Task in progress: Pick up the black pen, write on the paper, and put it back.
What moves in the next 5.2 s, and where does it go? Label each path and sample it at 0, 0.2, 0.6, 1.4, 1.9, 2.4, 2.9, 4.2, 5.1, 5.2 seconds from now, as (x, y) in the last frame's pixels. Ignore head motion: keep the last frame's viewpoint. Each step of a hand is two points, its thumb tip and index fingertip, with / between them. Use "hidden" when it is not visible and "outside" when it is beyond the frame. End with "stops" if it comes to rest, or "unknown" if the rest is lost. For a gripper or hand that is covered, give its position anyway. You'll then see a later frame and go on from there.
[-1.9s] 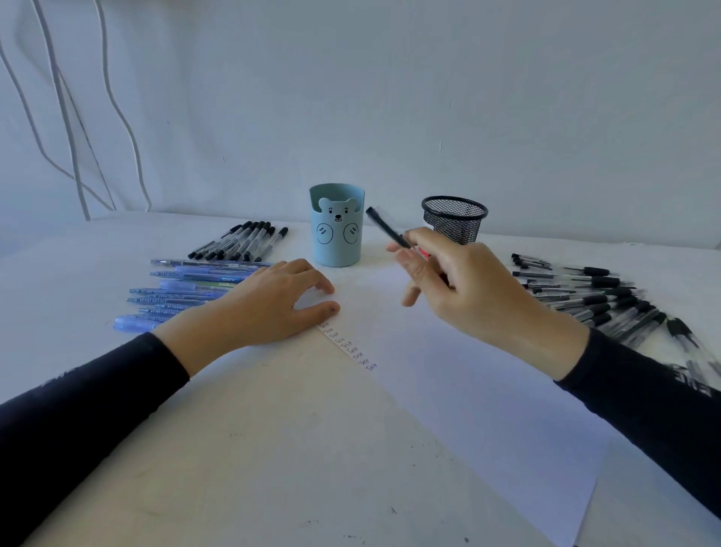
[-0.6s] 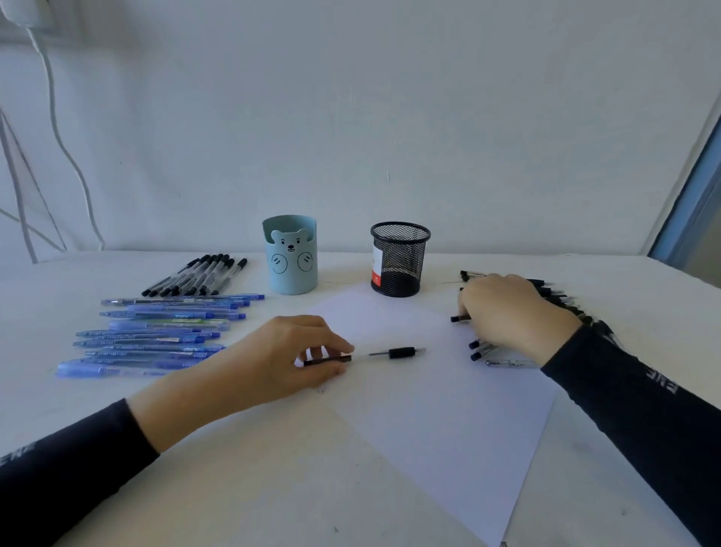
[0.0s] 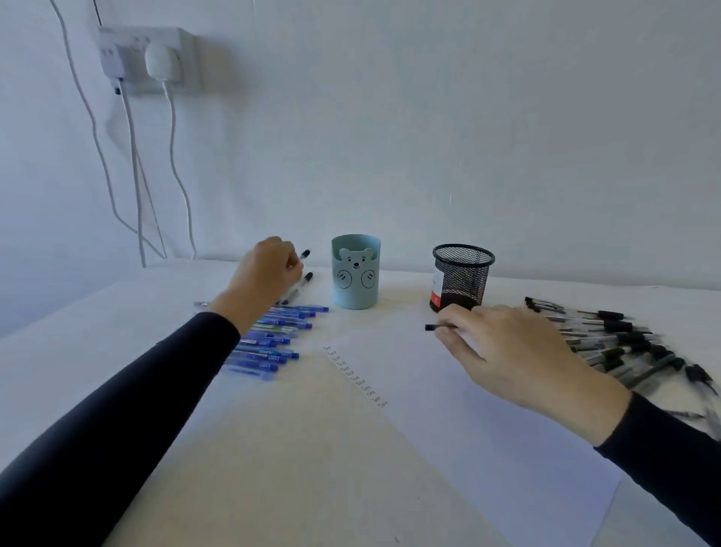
black pen with clear barrel: (286, 268) (288, 288) (282, 283) hidden hidden hidden hidden hidden hidden hidden
black pen with clear barrel: (475, 327) (469, 345) (456, 349) (432, 347) (426, 353) (426, 353) (428, 349) (415, 305) (423, 371) (423, 371)
left hand: (296, 262)/(290, 268) (292, 277)/(287, 285) (300, 281)/(290, 287) (361, 346)/(357, 326) (360, 348)/(358, 327) (360, 348)/(358, 327) (361, 348)/(359, 326) (359, 349)/(358, 328) (394, 351)/(395, 340) (409, 372)/(415, 354)
right hand: (439, 329)/(437, 316) (417, 364)/(446, 323) (424, 342)/(410, 312) (374, 366)/(411, 382) (366, 376)/(399, 390) (369, 376)/(404, 386) (373, 374)/(405, 385) (414, 311)/(404, 307) (562, 325)/(527, 321) (569, 328)/(537, 330)

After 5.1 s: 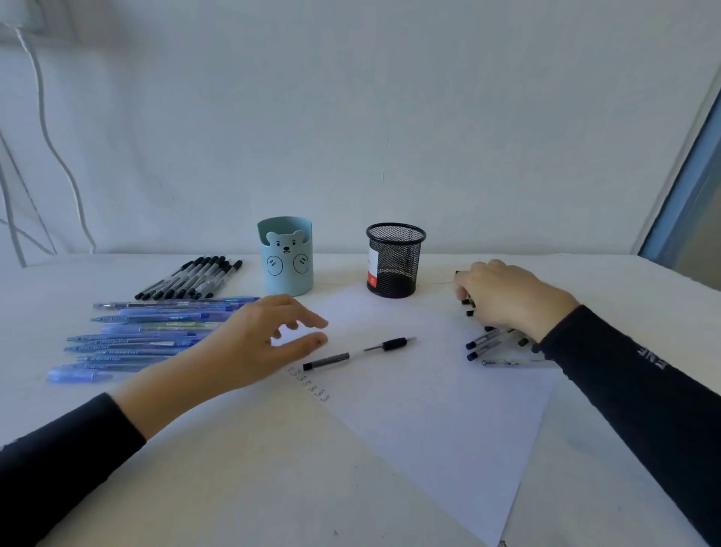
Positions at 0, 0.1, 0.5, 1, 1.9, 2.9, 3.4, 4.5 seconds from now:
black pen with clear barrel: (358, 354) (358, 354) (314, 239) (220, 279) hidden hidden hidden hidden
black pen with clear barrel: hidden hidden (477, 286) (406, 302) (401, 305) (362, 334) stops
left hand: (328, 337)/(331, 325) (345, 356)/(351, 337) (290, 260)/(293, 245) (234, 276)/(230, 283) (276, 291)/(270, 288) (310, 339)/(310, 327) stops
right hand: (488, 295)/(458, 294) (494, 298)/(467, 302) (431, 280)/(425, 279) (370, 307)/(377, 301) (371, 261)/(331, 303) (308, 373)/(339, 382) (310, 370)/(341, 383) (312, 365)/(341, 379)

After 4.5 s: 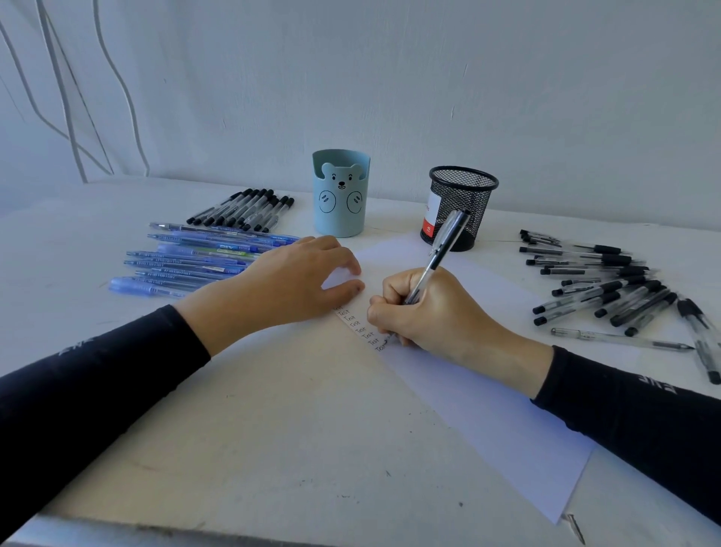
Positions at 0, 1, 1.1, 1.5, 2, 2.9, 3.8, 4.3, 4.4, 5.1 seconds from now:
black pen with clear barrel: (426, 276) (430, 275) (421, 279) (410, 303) (425, 308) (256, 206) hidden hidden hidden hidden
black pen with clear barrel: hidden hidden hidden hidden hidden (481, 239) (453, 257) (433, 279) stops
left hand: (362, 280)/(360, 270) (337, 269)/(334, 267) (334, 269)/(335, 266) (335, 270)/(337, 266) (398, 310)/(401, 301) (266, 206)/(252, 213) (347, 263)/(339, 261) (355, 282)/(352, 268) stops
right hand: (365, 307)/(399, 325) (405, 278)/(391, 267) (402, 283)/(388, 273) (399, 288)/(382, 278) (550, 254)/(550, 270) (427, 242)/(417, 225) (409, 247)/(379, 268) (366, 309)/(410, 328) (364, 312)/(407, 330) (367, 316)/(409, 332)

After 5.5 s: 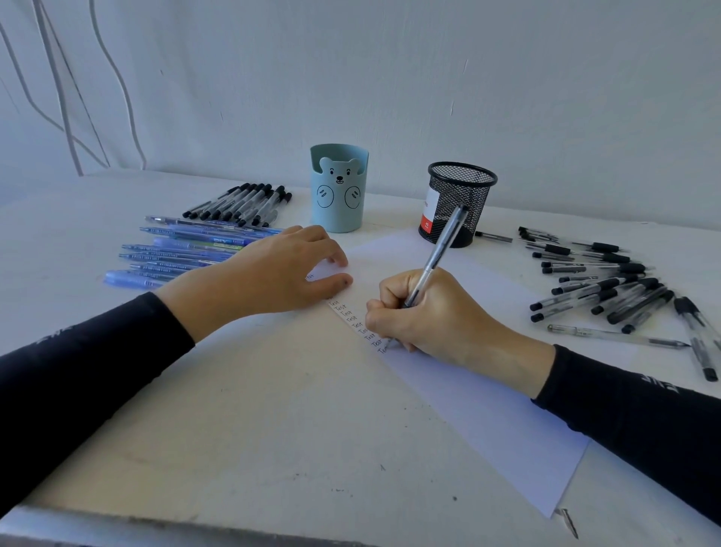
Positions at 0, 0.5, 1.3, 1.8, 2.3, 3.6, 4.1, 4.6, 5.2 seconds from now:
black pen with clear barrel: (426, 275) (428, 274) (433, 246) (406, 291) (415, 297) (269, 202) (266, 202) hidden hidden
black pen with clear barrel: (508, 240) (508, 240) (508, 240) (508, 240) (515, 238) (464, 229) (468, 256) (455, 272) (437, 285)
left hand: (351, 278)/(347, 264) (351, 278)/(347, 266) (348, 278)/(350, 265) (336, 270)/(350, 263) (398, 287)/(398, 280) (273, 206)/(275, 213) (287, 192)/(278, 204) (354, 257)/(342, 259) (354, 271)/(350, 264)
right hand: (366, 315)/(405, 332) (368, 314)/(409, 328) (418, 246)/(399, 241) (390, 292)/(370, 273) (520, 229)/(505, 231) (410, 248)/(426, 209) (418, 248)/(396, 251) (373, 299)/(417, 321) (365, 320)/(404, 333)

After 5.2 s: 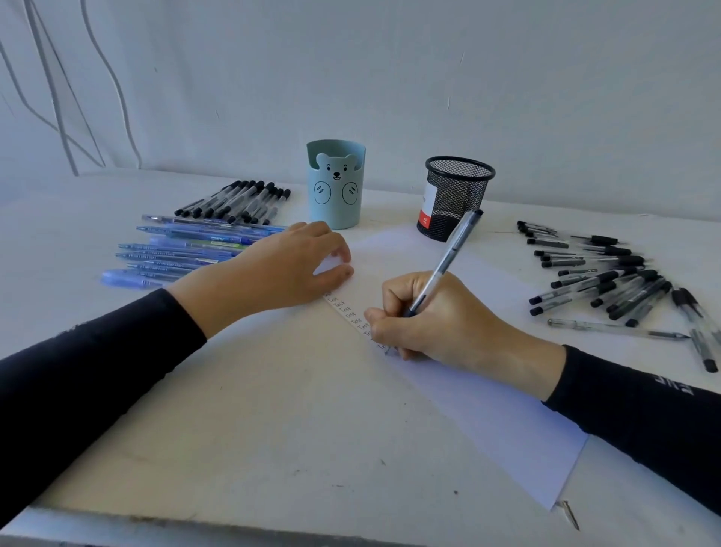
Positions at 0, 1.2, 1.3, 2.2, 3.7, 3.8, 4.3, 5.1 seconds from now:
black pen with clear barrel: (435, 280) (433, 276) (436, 276) (446, 226) (420, 244) (404, 163) (273, 187) hidden
black pen with clear barrel: hidden hidden hidden hidden hidden (563, 215) (467, 241) (451, 262)
left hand: (352, 268)/(348, 260) (353, 268)/(349, 260) (352, 269)/(349, 260) (350, 269)/(351, 259) (399, 252)/(397, 248) (366, 186)/(370, 180) (271, 189)/(265, 207) (307, 210)/(302, 217)
right hand: (363, 316)/(403, 328) (371, 321)/(413, 329) (372, 319)/(412, 326) (426, 206)/(409, 218) (556, 225)/(547, 224) (547, 196)/(543, 191) (415, 253)/(441, 228) (389, 269)/(386, 281)

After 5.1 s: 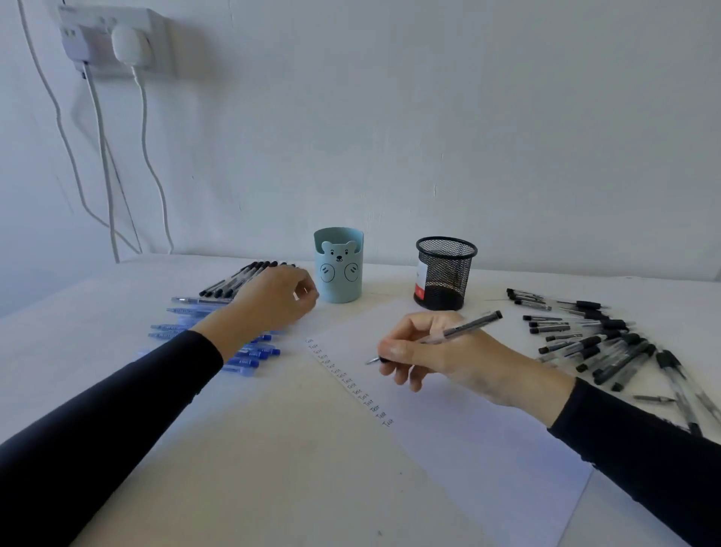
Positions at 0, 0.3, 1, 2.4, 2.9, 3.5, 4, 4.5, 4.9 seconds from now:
black pen with clear barrel: (436, 337) (440, 352) (427, 356) (427, 353) (433, 348) (422, 348) (398, 371) (417, 385) (380, 263)
black pen with clear barrel: hidden hidden hidden hidden hidden hidden hidden (562, 323) (523, 298)
left hand: (313, 289)/(309, 295) (362, 342)/(365, 328) (362, 345)/(367, 328) (362, 345)/(367, 327) (361, 346)/(367, 328) (360, 346)/(366, 330) (351, 342)/(360, 326) (402, 394)/(411, 378) (362, 282)/(365, 271)
right hand: (382, 345)/(381, 355) (368, 379)/(395, 382) (370, 394)/(412, 397) (380, 390)/(416, 392) (382, 366)/(412, 393) (399, 349)/(388, 341) (398, 357)/(378, 341) (554, 319)/(544, 326) (494, 282)/(494, 286)

